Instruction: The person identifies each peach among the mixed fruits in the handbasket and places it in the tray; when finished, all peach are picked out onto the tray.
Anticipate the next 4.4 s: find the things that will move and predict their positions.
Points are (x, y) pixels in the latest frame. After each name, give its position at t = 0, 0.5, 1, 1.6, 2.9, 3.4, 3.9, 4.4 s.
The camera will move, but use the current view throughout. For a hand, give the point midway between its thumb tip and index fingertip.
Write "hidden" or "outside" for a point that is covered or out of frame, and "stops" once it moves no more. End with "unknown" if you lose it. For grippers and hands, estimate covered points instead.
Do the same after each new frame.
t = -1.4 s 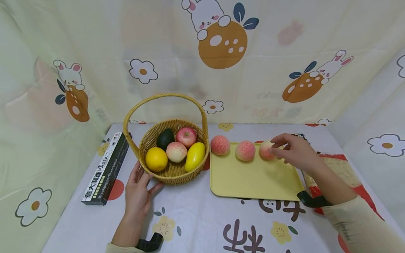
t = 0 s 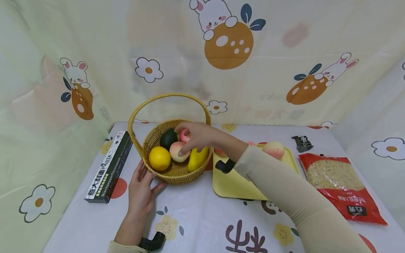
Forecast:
pale yellow-pink peach: (179, 152) (180, 152) (179, 153) (178, 153) (178, 151) (176, 149) (172, 150) (170, 148)
right hand: (184, 142) (179, 147) (177, 152) (177, 155) (178, 152) (177, 152) (174, 152) (170, 152)

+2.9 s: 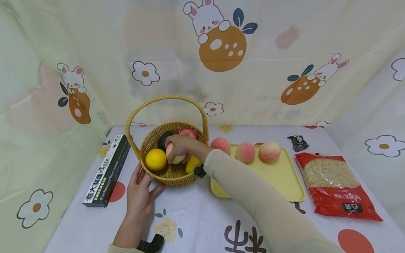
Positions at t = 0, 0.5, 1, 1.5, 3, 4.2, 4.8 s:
pale yellow-pink peach: (175, 153) (174, 151) (170, 152) (167, 150) (249, 142) (281, 175) (278, 176)
right hand: (175, 155) (175, 154) (171, 154) (168, 154) (247, 144) (277, 172) (274, 174)

